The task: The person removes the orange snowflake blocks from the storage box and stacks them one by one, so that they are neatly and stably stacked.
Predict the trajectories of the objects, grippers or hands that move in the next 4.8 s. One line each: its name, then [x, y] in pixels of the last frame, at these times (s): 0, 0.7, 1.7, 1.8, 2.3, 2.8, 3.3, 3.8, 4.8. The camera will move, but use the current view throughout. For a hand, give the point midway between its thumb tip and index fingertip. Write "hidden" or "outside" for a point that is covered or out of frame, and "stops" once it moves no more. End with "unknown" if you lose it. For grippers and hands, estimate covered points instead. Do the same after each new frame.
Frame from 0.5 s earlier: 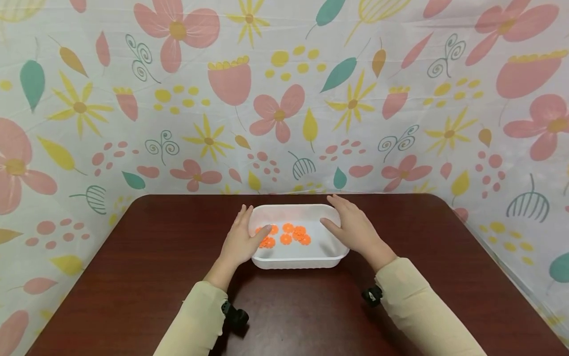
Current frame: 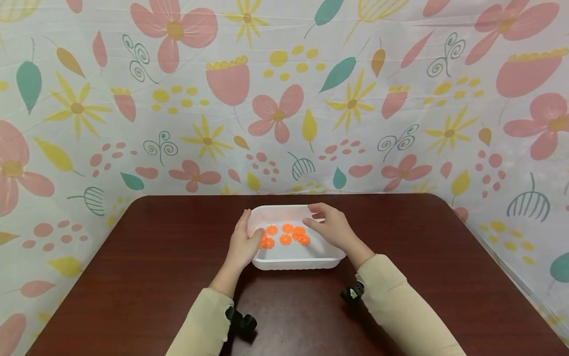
orange snowflake block: [300, 231] [300, 231] [298, 231] [297, 232] [298, 232] [298, 232] [300, 228] [302, 223] [317, 216]
right hand: [315, 214] [309, 225] [307, 234] [307, 234] [307, 235] [306, 234] [308, 231] [312, 227] [326, 219]

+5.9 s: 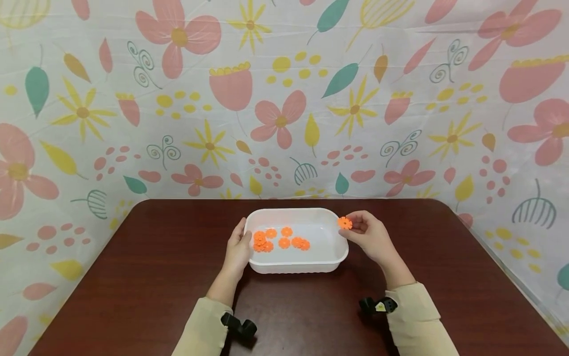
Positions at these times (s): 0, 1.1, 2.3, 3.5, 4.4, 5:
orange snowflake block: [345, 223] [367, 226] [372, 235] [369, 240] stops
right hand: [352, 224] [375, 227] [381, 236] [379, 242] [375, 228] [370, 221]

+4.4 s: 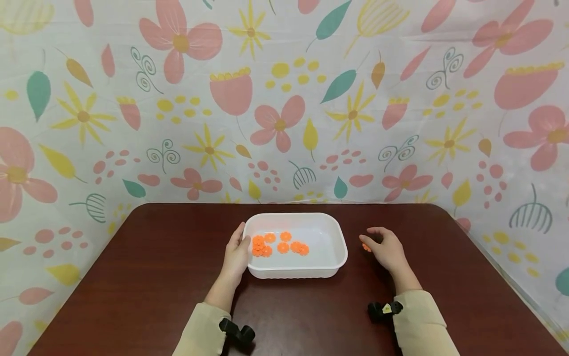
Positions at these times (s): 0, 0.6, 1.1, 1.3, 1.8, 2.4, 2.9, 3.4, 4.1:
right hand: [374, 232] [369, 225] [355, 220] [349, 219] [333, 220] [318, 225] [307, 230] [303, 241] [305, 249]

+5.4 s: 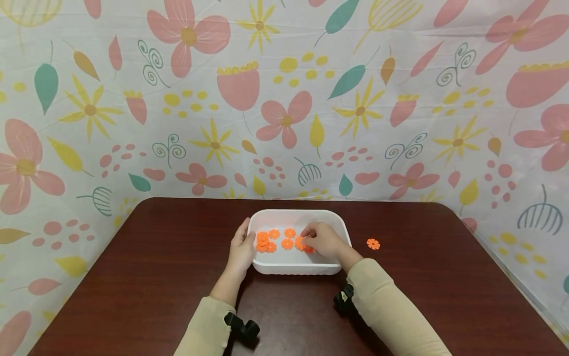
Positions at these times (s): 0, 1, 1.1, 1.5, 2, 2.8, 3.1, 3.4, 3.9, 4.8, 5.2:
orange snowflake block: [300, 242] [304, 238] [305, 237] [309, 234] [315, 229] [326, 224] [331, 223] [337, 223] [345, 226] [363, 229] [370, 232]
right hand: [312, 239] [316, 234] [316, 234] [320, 231] [326, 225] [338, 221] [343, 220] [349, 220] [357, 223] [375, 228] [382, 229]

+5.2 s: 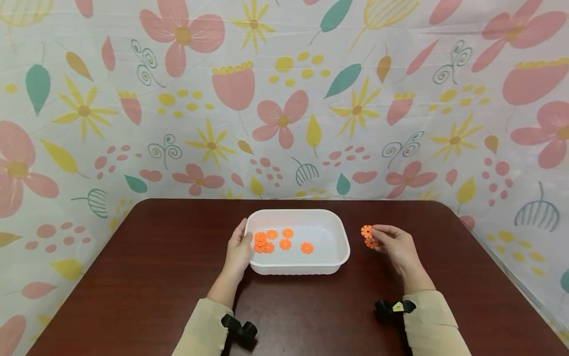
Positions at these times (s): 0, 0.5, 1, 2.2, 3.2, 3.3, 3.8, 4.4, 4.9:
right hand: [380, 229] [386, 231] [391, 234] [388, 237] [389, 238] [389, 238] [387, 238] [387, 236] [381, 228]

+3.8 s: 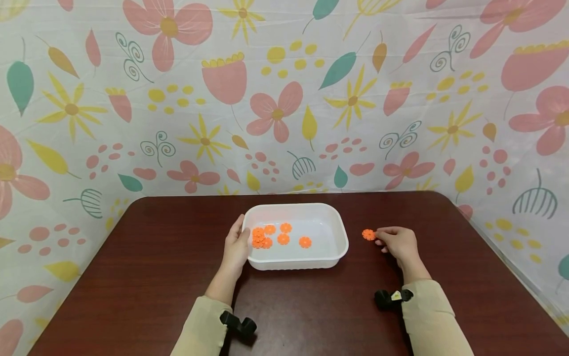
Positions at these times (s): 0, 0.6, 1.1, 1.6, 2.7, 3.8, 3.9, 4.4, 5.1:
right hand: [386, 231] [386, 229] [379, 221] [369, 216] [334, 214] [310, 234] [310, 237] [314, 243] [314, 241]

